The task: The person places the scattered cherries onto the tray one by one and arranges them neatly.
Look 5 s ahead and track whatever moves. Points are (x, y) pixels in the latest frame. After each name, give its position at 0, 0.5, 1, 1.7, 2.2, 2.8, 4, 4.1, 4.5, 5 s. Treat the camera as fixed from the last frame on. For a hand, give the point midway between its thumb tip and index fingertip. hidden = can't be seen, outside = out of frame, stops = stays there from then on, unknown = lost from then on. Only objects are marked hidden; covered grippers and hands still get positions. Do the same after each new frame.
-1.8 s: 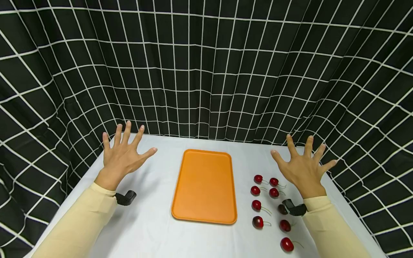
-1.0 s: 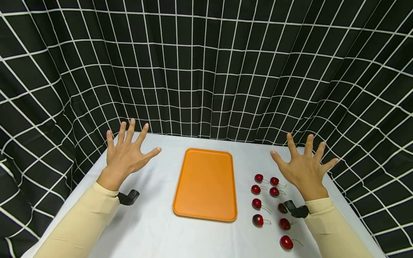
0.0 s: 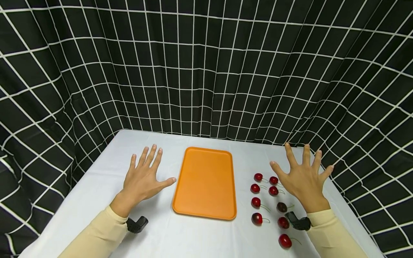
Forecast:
left hand: (172, 164) (182, 182) (185, 193) (186, 198) stops
right hand: (285, 153) (286, 156) (286, 158) (288, 163) (298, 179) (302, 212) (294, 239) stops

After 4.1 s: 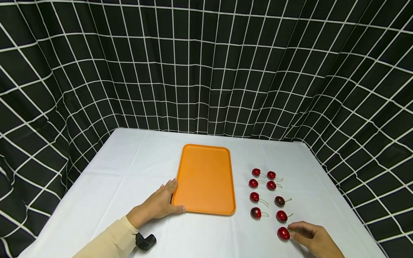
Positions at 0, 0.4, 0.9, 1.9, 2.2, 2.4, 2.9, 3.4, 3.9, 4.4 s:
red cherry with stem: (283, 234) (283, 234) (284, 235) (238, 161) (220, 154) (213, 147) (200, 143) (195, 143) (191, 146) (188, 147)
right hand: (292, 232) (292, 233) (294, 234) (251, 161) (233, 151) (224, 146) (211, 142) (206, 144) (200, 146) (197, 147)

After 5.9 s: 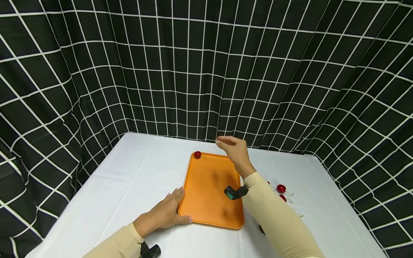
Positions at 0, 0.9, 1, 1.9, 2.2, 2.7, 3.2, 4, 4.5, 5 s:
red cherry with stem: (293, 233) (293, 233) (293, 233) (293, 233) (293, 233) (291, 234) (288, 233) (287, 235) (286, 237) (290, 223)
right hand: (221, 140) (287, 162) (296, 168) (304, 223) (300, 229) (297, 231) (293, 231) (293, 238) (294, 242) (300, 227)

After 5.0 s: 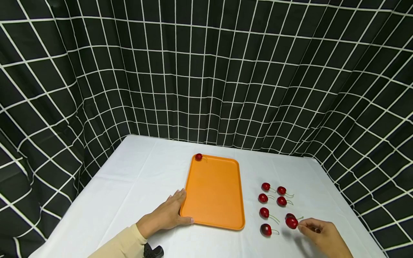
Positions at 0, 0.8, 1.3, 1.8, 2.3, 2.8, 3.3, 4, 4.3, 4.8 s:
red cherry with stem: (292, 223) (268, 180) (241, 165) (221, 160) (211, 159) (201, 161) (198, 163) stops
right hand: (301, 227) (278, 184) (251, 168) (230, 162) (219, 161) (210, 163) (207, 165) (205, 164) (204, 164) (209, 163)

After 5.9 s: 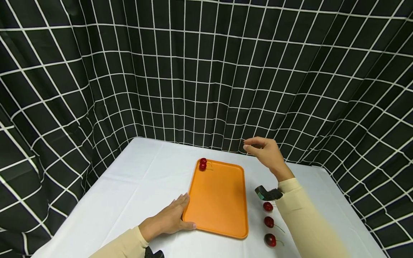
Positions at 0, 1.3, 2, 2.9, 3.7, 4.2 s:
red and black cherry with stem: (270, 240) (270, 240) (270, 240) (270, 237) (275, 220) (273, 201)
right hand: (248, 145) (291, 205) (284, 233) (281, 241) (287, 222) (286, 203)

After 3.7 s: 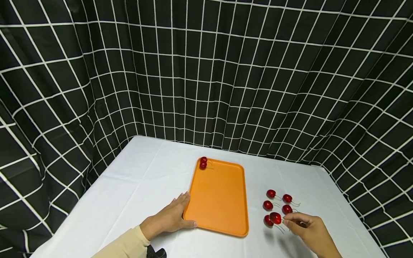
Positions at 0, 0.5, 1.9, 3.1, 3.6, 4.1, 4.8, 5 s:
red and black cherry with stem: (276, 218) (275, 199) (223, 163) (203, 168) (202, 171) stops
right hand: (287, 220) (287, 201) (234, 165) (212, 170) (210, 172) (210, 172) (227, 158) (235, 155)

